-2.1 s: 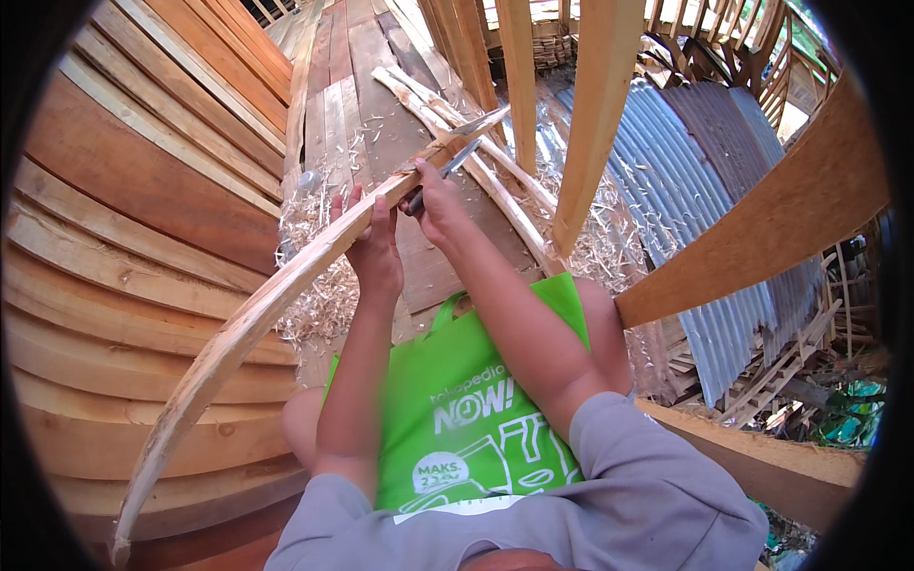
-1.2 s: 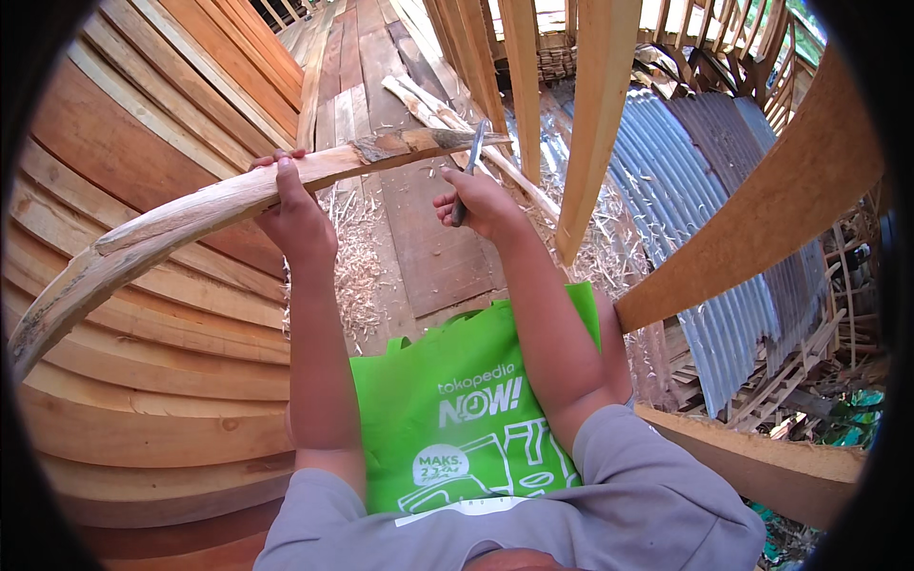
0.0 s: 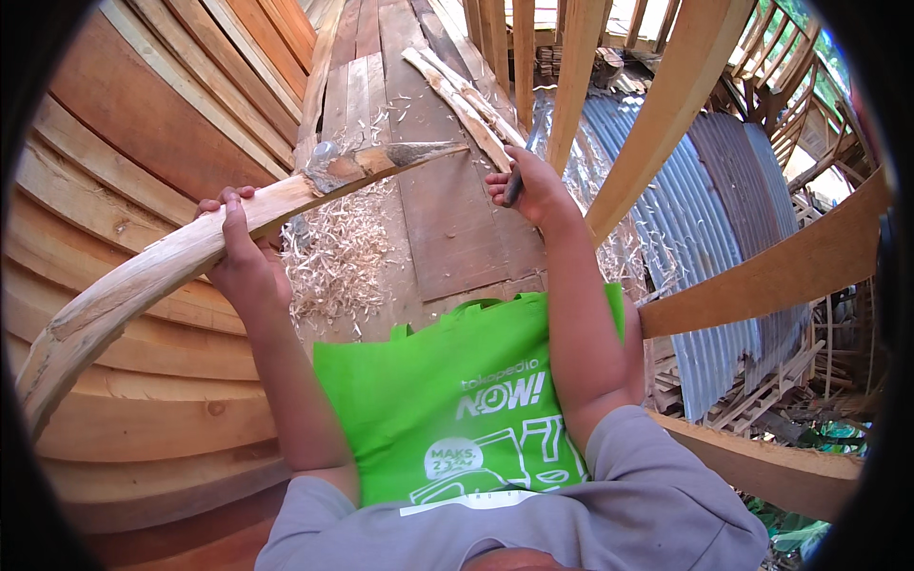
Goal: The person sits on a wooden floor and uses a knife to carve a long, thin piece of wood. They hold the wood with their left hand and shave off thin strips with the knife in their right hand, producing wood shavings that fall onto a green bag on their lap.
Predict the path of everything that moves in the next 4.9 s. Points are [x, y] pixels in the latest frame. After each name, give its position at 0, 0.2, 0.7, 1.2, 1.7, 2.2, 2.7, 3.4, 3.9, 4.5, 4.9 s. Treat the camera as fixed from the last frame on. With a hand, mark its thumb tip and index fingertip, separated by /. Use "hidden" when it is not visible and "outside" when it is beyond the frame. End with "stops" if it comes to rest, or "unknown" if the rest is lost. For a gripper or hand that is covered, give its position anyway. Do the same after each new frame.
long partly carved wooden stick: [214, 233] [214, 236] [221, 230] [257, 228] [261, 228] [243, 236] [231, 249] [253, 257] [247, 261] [187, 290] [182, 297]
knife with dark handle: [524, 157] [518, 158] [410, 164] [427, 166] [415, 153] [351, 174] [394, 160] [408, 169] [421, 160] [393, 148] [391, 139]
left hand: [234, 199]/[219, 205] [234, 200]/[218, 206] [226, 214]/[217, 203] [252, 259]/[233, 223] [239, 250]/[235, 235] [245, 243]/[235, 234] [254, 257]/[232, 214] [206, 315]/[174, 309] [214, 326]/[169, 298] [231, 291]/[181, 258] [244, 280]/[215, 253]
right hand: [508, 149]/[505, 159] [503, 149]/[499, 162] [424, 183]/[424, 191] [429, 174]/[429, 190] [423, 172]/[423, 192] [376, 189]/[389, 215] [373, 177]/[394, 211] [388, 176]/[397, 205] [400, 167]/[394, 187] [402, 174]/[412, 176] [402, 157]/[412, 165]

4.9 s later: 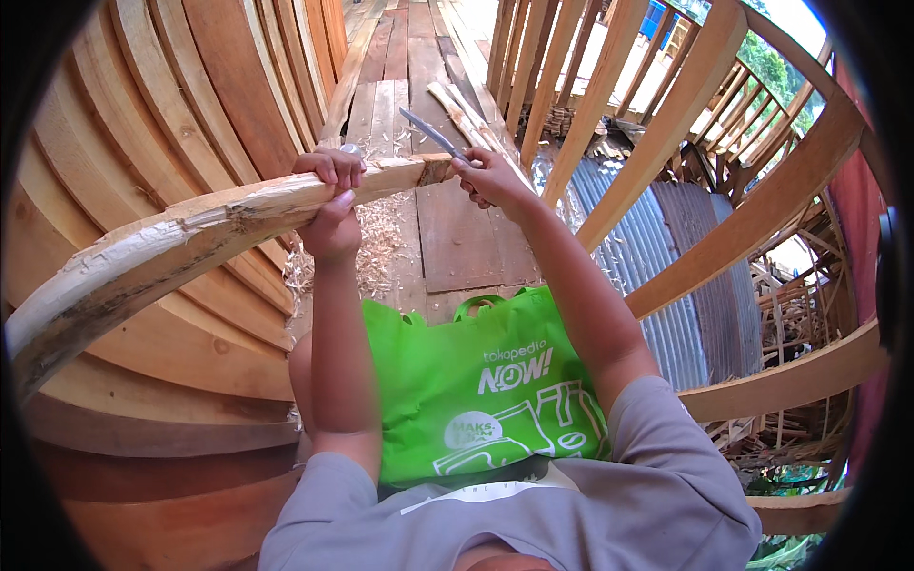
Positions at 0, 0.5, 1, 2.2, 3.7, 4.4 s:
long partly carved wooden stick: [271, 204] [289, 224] [344, 196] [361, 186] [372, 174] [364, 171]
knife with dark handle: [448, 147] [458, 181] [416, 172] hidden [514, 209] [526, 182]
left hand: [347, 206]/[326, 174] [344, 207]/[339, 205] [319, 200]/[309, 210] [283, 176]/[276, 192] [290, 178]/[274, 186] [305, 171]/[295, 175]
right hand: [456, 163]/[458, 173] [473, 183]/[468, 213] [456, 173]/[450, 205] [472, 167]/[476, 213] [534, 229]/[534, 229] [499, 182]/[500, 200]

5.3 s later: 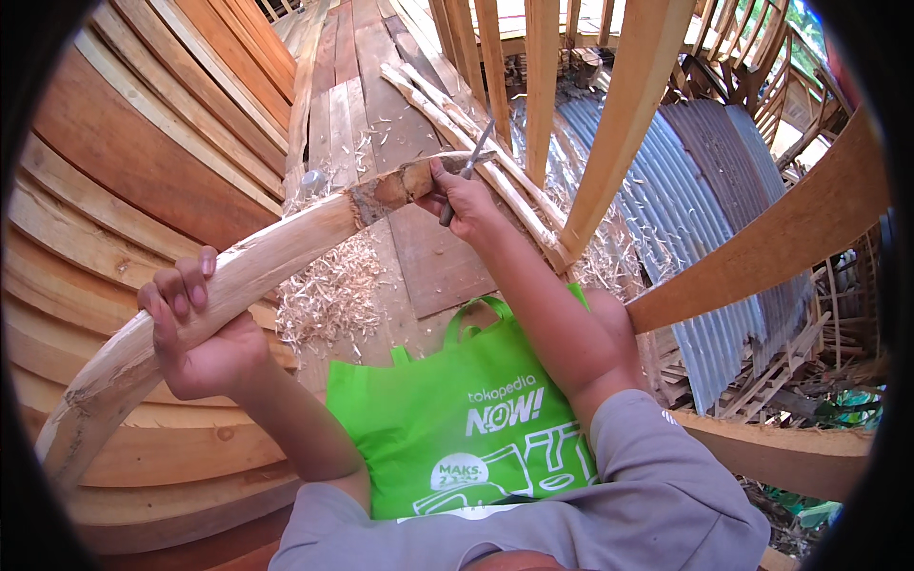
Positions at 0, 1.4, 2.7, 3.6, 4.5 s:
long partly carved wooden stick: [250, 267] [235, 272] [251, 268] [233, 279] [251, 273]
knife with dark handle: [468, 168] [443, 173] [429, 182] [453, 172] [407, 191]
left hand: [155, 308]/[161, 315] [209, 255]/[217, 253] [230, 272]/[235, 277] [243, 278]/[239, 278] [238, 286]/[234, 287]
right hand: [437, 158]/[426, 168] [454, 182]/[462, 213] [447, 170]/[458, 194] [475, 171]/[484, 191] [445, 177]/[461, 204]

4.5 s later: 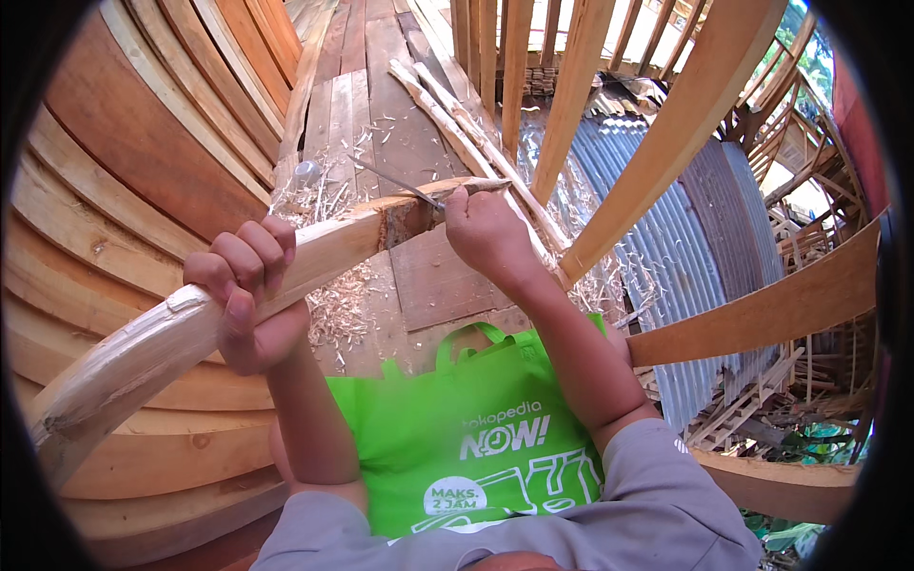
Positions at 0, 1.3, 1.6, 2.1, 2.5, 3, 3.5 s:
long partly carved wooden stick: [257, 283] [239, 296] [237, 303] [248, 286] [247, 288] [248, 281] [254, 274]
knife with dark handle: [421, 196] [462, 177] [407, 194] [432, 184] [402, 211] [440, 200] [420, 204]
left hand: [241, 299]/[233, 297] [244, 291]/[236, 293] [248, 299]/[233, 295] [238, 280]/[228, 283] [226, 264]/[221, 272] [222, 241]/[230, 251] [224, 243]/[227, 252]
right hand: [466, 187]/[474, 217] [486, 177]/[487, 206] [467, 183]/[472, 213] [471, 184]/[477, 217] [459, 210]/[464, 243] [459, 201]/[454, 233] [464, 206]/[461, 238]

